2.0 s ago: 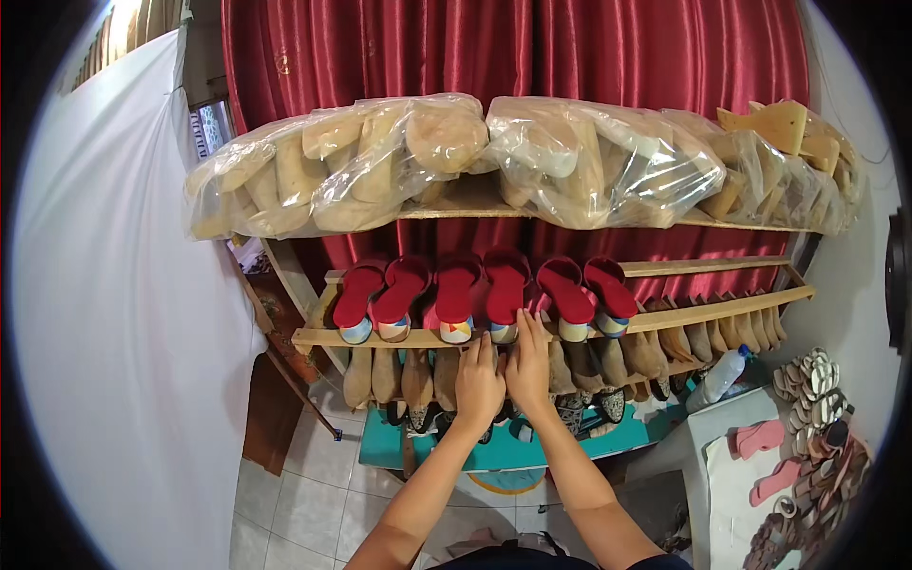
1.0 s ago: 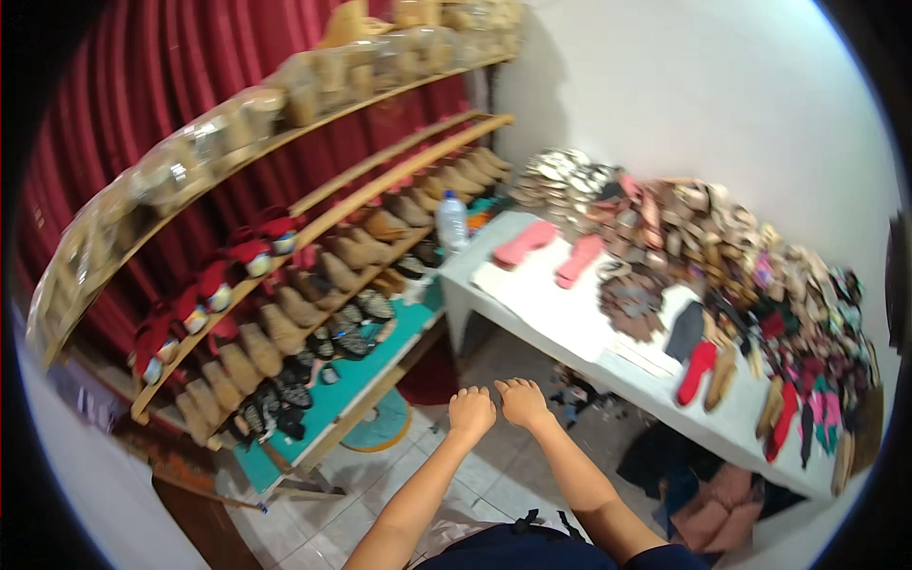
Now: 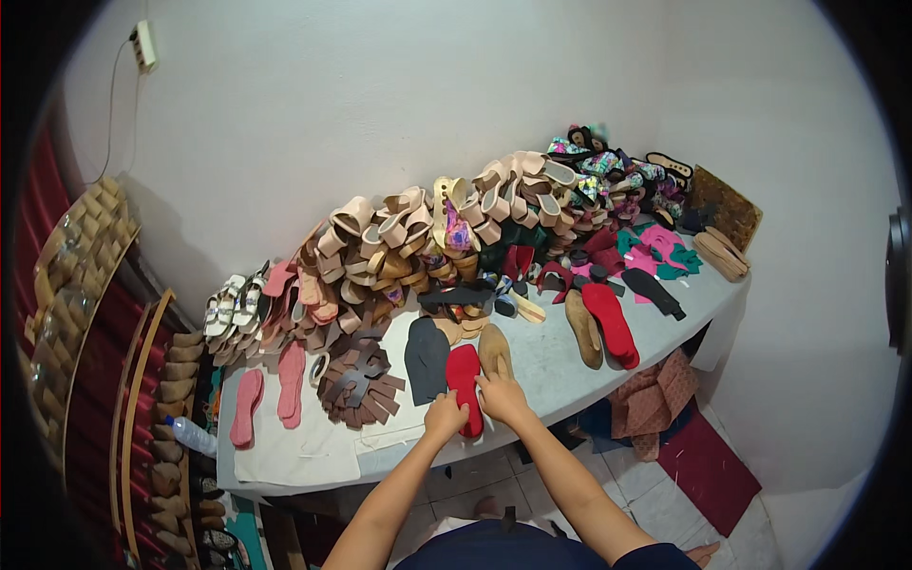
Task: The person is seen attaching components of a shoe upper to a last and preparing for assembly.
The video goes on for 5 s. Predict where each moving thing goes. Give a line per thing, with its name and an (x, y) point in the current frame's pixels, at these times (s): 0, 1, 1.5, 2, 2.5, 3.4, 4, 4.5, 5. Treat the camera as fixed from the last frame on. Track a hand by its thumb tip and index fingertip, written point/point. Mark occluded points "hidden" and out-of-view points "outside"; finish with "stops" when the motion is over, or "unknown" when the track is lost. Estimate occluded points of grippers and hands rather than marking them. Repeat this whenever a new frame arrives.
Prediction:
red insole: (463, 385) (469, 381) (455, 368) (434, 380) (428, 361) (429, 371) (443, 376) (484, 328) (496, 329)
wooden shoe last: (494, 359) (497, 360) (496, 359) (496, 359) (496, 359) (499, 363) (501, 358) (490, 364) (523, 355)
left hand: (466, 405)/(454, 391) (480, 383)/(453, 390) (460, 372)/(442, 379) (429, 383)/(443, 384) (434, 372)/(420, 366) (411, 364)/(443, 362) (420, 368)/(452, 366) (465, 353)/(495, 350) (495, 349)/(525, 344)
right hand: (481, 396)/(479, 382) (500, 380)/(492, 368) (473, 379)/(462, 380) (471, 378)/(458, 387) (444, 398)/(450, 380) (496, 373)/(503, 347) (501, 361)/(514, 344) (491, 371)/(497, 345) (523, 360)/(532, 336)

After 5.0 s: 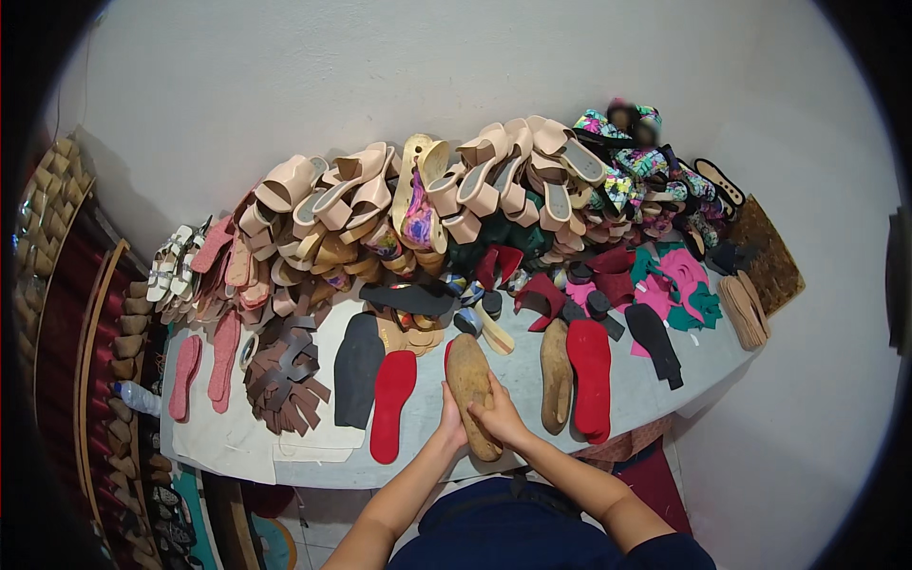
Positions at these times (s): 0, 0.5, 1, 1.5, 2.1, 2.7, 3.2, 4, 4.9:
red insole: (449, 356) (458, 358) (459, 353) (463, 360) (468, 360) hidden hidden hidden hidden
wooden shoe last: (473, 396) (483, 390) (481, 391) (483, 398) (487, 401) (496, 409) (496, 404) (505, 403) (511, 411)
maroon sandal upper strap: (499, 265) (499, 265) (498, 267) (481, 294) (483, 294) (499, 349) (505, 352) (506, 362) (525, 367)
left hand: (442, 379)/(482, 376) (456, 374)/(497, 371) (457, 370)/(495, 375) (459, 379)/(497, 382) (461, 380)/(503, 387) (459, 378)/(513, 387) (466, 374)/(515, 385) (473, 379)/(516, 387) (481, 378)/(515, 381)
right hand: (470, 406)/(492, 372) (493, 379)/(492, 361) (523, 265)/(529, 260) (505, 328)/(505, 319) (497, 319)/(496, 295) (518, 372)/(501, 346) (524, 378)/(516, 339) (518, 354)/(515, 344) (495, 382)/(486, 377)

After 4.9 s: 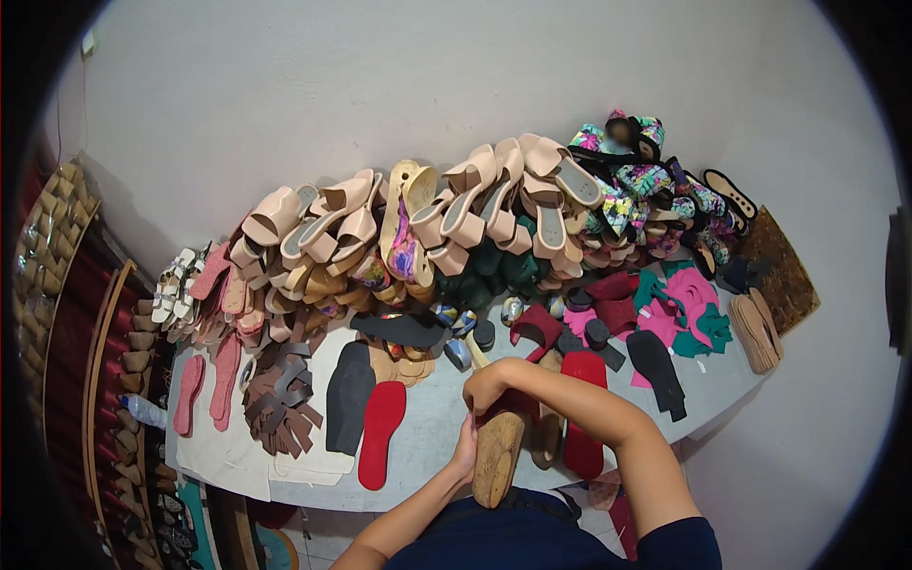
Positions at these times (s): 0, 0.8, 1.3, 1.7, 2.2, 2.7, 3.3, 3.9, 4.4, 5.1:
maroon sandal upper strap: (510, 403) (528, 278) (484, 405) (501, 393) (492, 392) (489, 399) (494, 397) (487, 399) stops
left hand: (469, 411)/(505, 414) (464, 409)/(505, 413) (463, 423)/(497, 419) (467, 419)/(500, 418) (460, 414)/(496, 413) (470, 417)/(491, 419) (443, 393)/(470, 396) (462, 386)/(481, 385) (465, 393)/(491, 391) (471, 396)/(469, 387)
right hand: (481, 416)/(475, 409) (510, 321)/(509, 306) (492, 389)/(489, 366) (531, 383)/(523, 362) (525, 388)/(515, 372) (513, 378)/(505, 372) (516, 379)/(507, 373) (505, 379)/(498, 372) stops

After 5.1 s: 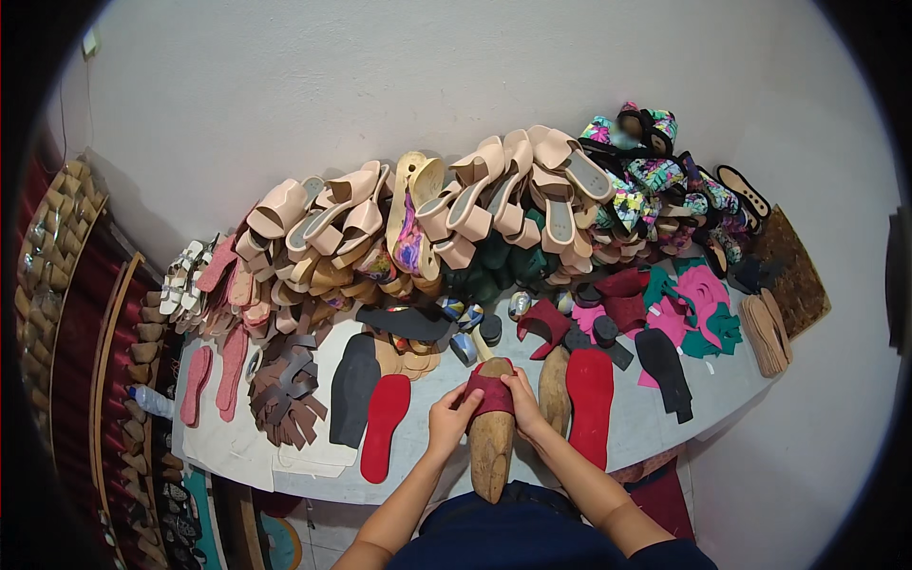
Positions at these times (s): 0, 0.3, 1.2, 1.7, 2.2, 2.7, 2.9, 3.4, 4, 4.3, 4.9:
red insole: hidden hidden (496, 461) hidden hidden hidden hidden (408, 395) (453, 398) (472, 392) (474, 384)
wooden shoe last: (492, 430) (485, 436) (482, 416) (474, 412) (465, 410) (447, 420) (446, 421) (469, 412) (479, 435) stops
maroon sandal upper strap: (490, 393) (481, 396) (470, 396) (460, 394) (456, 385) (445, 390) (444, 389) (384, 365) (436, 361) (462, 345) (466, 343)
left hand: (475, 392)/(474, 383) (486, 399)/(472, 387) (465, 395)/(462, 390) (447, 393)/(454, 395) (425, 384)/(456, 380) (414, 396)/(452, 384) (409, 392)/(443, 380) (350, 368)/(381, 350) (399, 363)/(442, 348) (428, 362)/(439, 351) (452, 383)/(446, 368)
right hand: (505, 375)/(498, 369) (494, 381)/(489, 374) (485, 389)/(488, 372) (463, 451)/(482, 405) (480, 445)/(483, 398) (461, 430)/(478, 404) (460, 436)/(476, 403) (482, 440)/(494, 401) (474, 404)/(477, 374) (481, 386)/(479, 374) (490, 378)/(492, 369)

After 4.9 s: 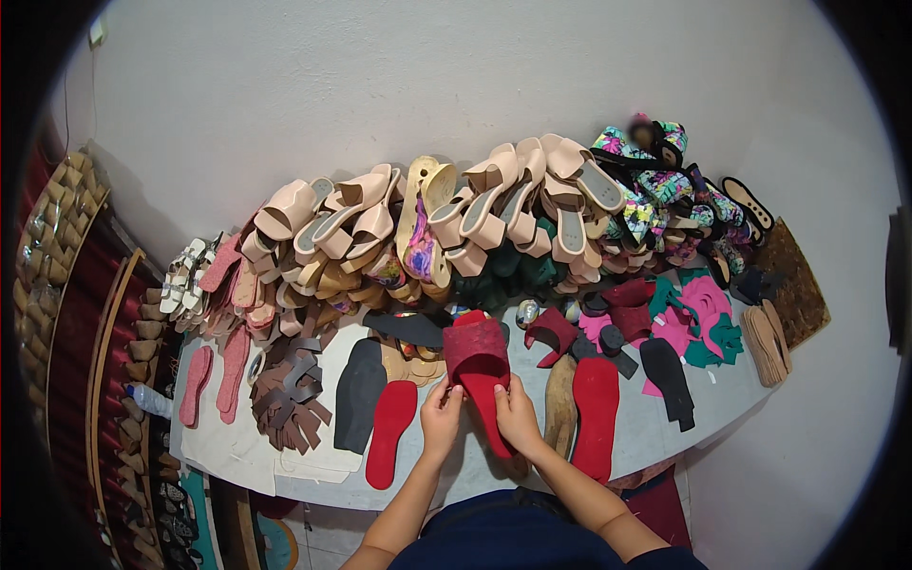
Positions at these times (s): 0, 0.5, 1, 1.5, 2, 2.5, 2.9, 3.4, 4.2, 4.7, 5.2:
red insole: (483, 392) (483, 395) (476, 393) (491, 395) (495, 397) (493, 407) (489, 415) (492, 432) (498, 419) (488, 413) (485, 415)
maroon sandal upper strap: (476, 351) (478, 356) (473, 354) (483, 358) (489, 359) (497, 369) (501, 384) (514, 403) (513, 386) (498, 377) (487, 378)
left hand: (461, 390)/(455, 375) (472, 388)/(469, 379) (455, 383)/(457, 382) (472, 387)/(475, 386) (479, 388)/(481, 388) (476, 395)/(477, 385) (479, 405)/(478, 392) (486, 414)/(488, 405) (488, 412)/(485, 414) (476, 406)/(472, 409) (477, 407)/(490, 410)
right hand: (500, 386)/(501, 378) (497, 392)/(502, 378) (509, 378)/(514, 365) (506, 378)/(503, 372) (505, 377)/(501, 374) (538, 372)/(517, 367) (524, 364)/(530, 378) (523, 386)/(511, 366) (518, 359)/(513, 353) (529, 356)/(532, 363) (522, 347)/(510, 357)

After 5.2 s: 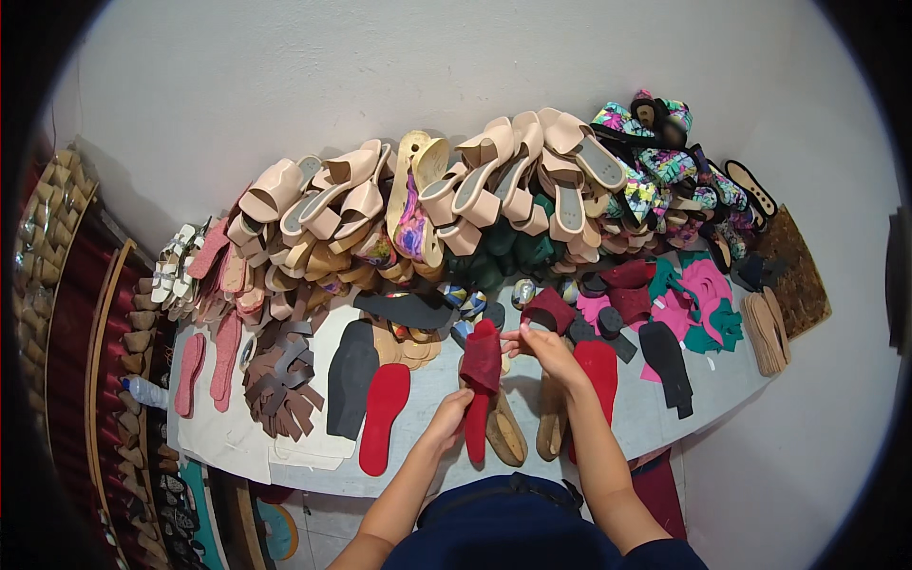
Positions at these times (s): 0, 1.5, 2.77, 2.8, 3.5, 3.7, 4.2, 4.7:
red insole: (480, 399) (491, 411) (498, 400) (499, 400) (490, 393) (489, 393) (483, 396) (481, 394)
left hand: (472, 391)/(485, 394) (489, 399)/(519, 419) (514, 422)/(515, 413) (515, 422)/(516, 414) (497, 409)/(505, 407) (495, 408)/(504, 406) (478, 398)/(495, 405) (469, 390)/(496, 399)
right hand: (518, 330)/(505, 340) (521, 325)/(510, 343) (533, 322)/(518, 340) (533, 324)/(519, 339) (511, 333)/(510, 328) (510, 331)/(509, 326) (490, 342)/(496, 333) (486, 338)/(491, 324)

